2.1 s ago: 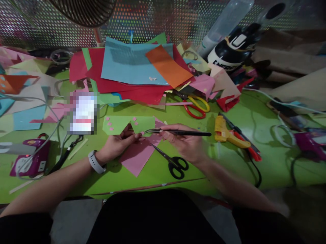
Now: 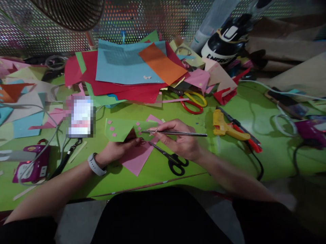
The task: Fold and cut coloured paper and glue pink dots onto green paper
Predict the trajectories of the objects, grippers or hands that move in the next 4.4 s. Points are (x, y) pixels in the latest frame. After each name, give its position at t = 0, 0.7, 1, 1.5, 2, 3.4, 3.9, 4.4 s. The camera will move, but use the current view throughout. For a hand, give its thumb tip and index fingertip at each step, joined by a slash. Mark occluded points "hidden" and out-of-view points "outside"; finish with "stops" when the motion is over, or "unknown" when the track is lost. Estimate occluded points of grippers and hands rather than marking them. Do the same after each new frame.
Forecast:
green paper with pink dots: (130, 127) (129, 126) (129, 126) (126, 125) (123, 123) (129, 123) (143, 105) (192, 51)
long metal tweezers: (176, 133) (175, 135) (189, 124) (173, 128) (175, 134) (173, 141) (191, 129) (244, 86)
left hand: (141, 139)/(144, 139) (139, 136)/(141, 140) (138, 136)/(136, 139) (137, 134)/(138, 135) (133, 134)/(137, 134) (138, 143)/(139, 133) (127, 129)/(131, 141) (127, 127)/(129, 141)
right hand: (154, 135)/(156, 132) (155, 137)/(155, 134) (167, 127)/(171, 121) (161, 126)/(152, 121) (157, 129)/(155, 128) (151, 136)/(156, 140) (167, 123)/(170, 124) (221, 67)/(216, 77)

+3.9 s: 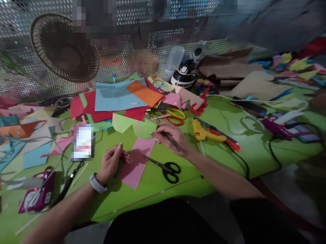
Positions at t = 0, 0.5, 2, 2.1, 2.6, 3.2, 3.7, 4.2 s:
green paper with pink dots: (134, 125) (162, 86) (157, 79) stops
long metal tweezers: (170, 139) (196, 105) (134, 116) (134, 117) hidden hidden hidden hidden
bright blue paper sheet: (109, 123) (109, 123) (109, 123) (109, 123) (109, 123) (117, 112) (114, 108) (114, 105)
stack of red, light blue and orange sheets: (122, 99) (122, 99) (122, 101) (122, 101) (124, 98) (123, 95) (122, 92) (122, 91)
left hand: (123, 146)/(128, 157) (122, 144)/(126, 156) (110, 130)/(113, 144) (113, 132)/(112, 136) (105, 129)/(105, 127) (119, 119)/(116, 115) (129, 116)/(130, 113) (125, 111)/(128, 107)
right hand: (151, 137)/(156, 138) (176, 96)/(179, 101) (132, 119)/(130, 120) (133, 118)/(131, 121) (135, 110)/(133, 112) (136, 102)/(136, 104) (138, 99)/(137, 102) (138, 98)/(136, 101)

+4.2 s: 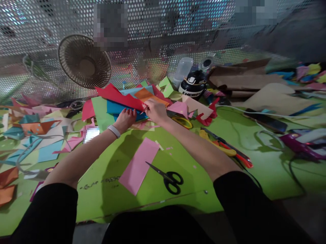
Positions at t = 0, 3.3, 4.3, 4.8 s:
bright blue paper sheet: (122, 110) (102, 120) (138, 165) (135, 170)
pink rectangular paper: (140, 165) (151, 148) (160, 140) (160, 140)
left hand: (132, 116)/(135, 112) (72, 114)/(63, 110) (110, 184)/(121, 181) (119, 192)/(132, 186)
right hand: (145, 105)/(143, 107) (154, 159)/(146, 149) (174, 177)/(165, 178) (166, 192)/(155, 167)

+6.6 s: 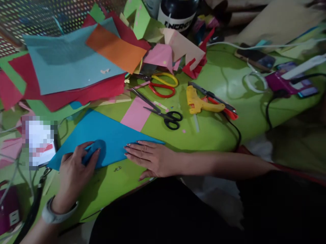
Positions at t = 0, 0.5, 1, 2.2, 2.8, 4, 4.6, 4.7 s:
left hand: (98, 150)/(91, 143) (98, 150)/(90, 141) (97, 150)/(90, 143) (97, 153)/(93, 144) (97, 153)/(93, 146) (98, 159)/(121, 150) (100, 159)/(116, 147) (95, 160)/(109, 145)
right hand: (138, 180)/(125, 155) (138, 180)/(125, 153) (139, 179)/(126, 155) (141, 183)/(128, 161) (141, 183)/(128, 161) (170, 185)/(163, 157) (146, 183)/(130, 149) (148, 185)/(130, 151)

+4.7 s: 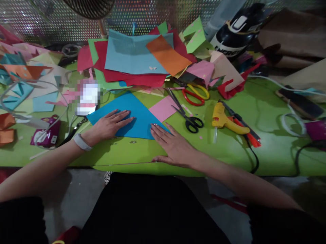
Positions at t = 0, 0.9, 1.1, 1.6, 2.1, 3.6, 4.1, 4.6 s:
bright blue paper sheet: (131, 117) (129, 119) (129, 119) (129, 115) (128, 115) (133, 114) (131, 95) (138, 127)
left hand: (118, 126)/(133, 120) (144, 170)/(142, 132) (122, 163)/(120, 129) (119, 160)/(119, 130) (117, 160)/(119, 130) (97, 130)/(85, 107) (104, 115)/(77, 85) unknown
right hand: (152, 162)/(149, 129) (152, 161)/(151, 132) (153, 162)/(152, 131) (122, 162)/(121, 133) (169, 168)/(172, 136) (137, 107)/(139, 100) (147, 90)/(152, 58) (169, 113)/(162, 117)

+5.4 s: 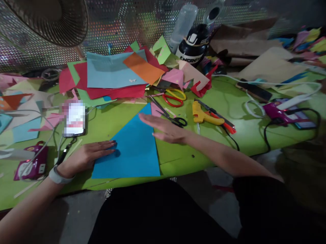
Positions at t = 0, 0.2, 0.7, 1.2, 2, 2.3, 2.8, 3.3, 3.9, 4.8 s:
bright blue paper sheet: (133, 149) (132, 147) (135, 136) (137, 131) (136, 123) (136, 122) (136, 123) (135, 120) stops
left hand: (104, 156)/(119, 152) (103, 156)/(117, 149) (107, 153)/(122, 145) (114, 154)/(121, 146) (113, 131)/(107, 135) (113, 130)/(108, 132) (111, 129)/(107, 125) (136, 157)/(137, 131) stops
right hand: (149, 138)/(137, 120) (136, 125)/(137, 106) (149, 146)/(139, 128) (158, 144)/(149, 141) (147, 122)/(154, 124) (146, 121)/(156, 122) (147, 123)/(159, 124) (147, 122)/(158, 122) (150, 120)/(156, 120) (140, 156)/(135, 133)

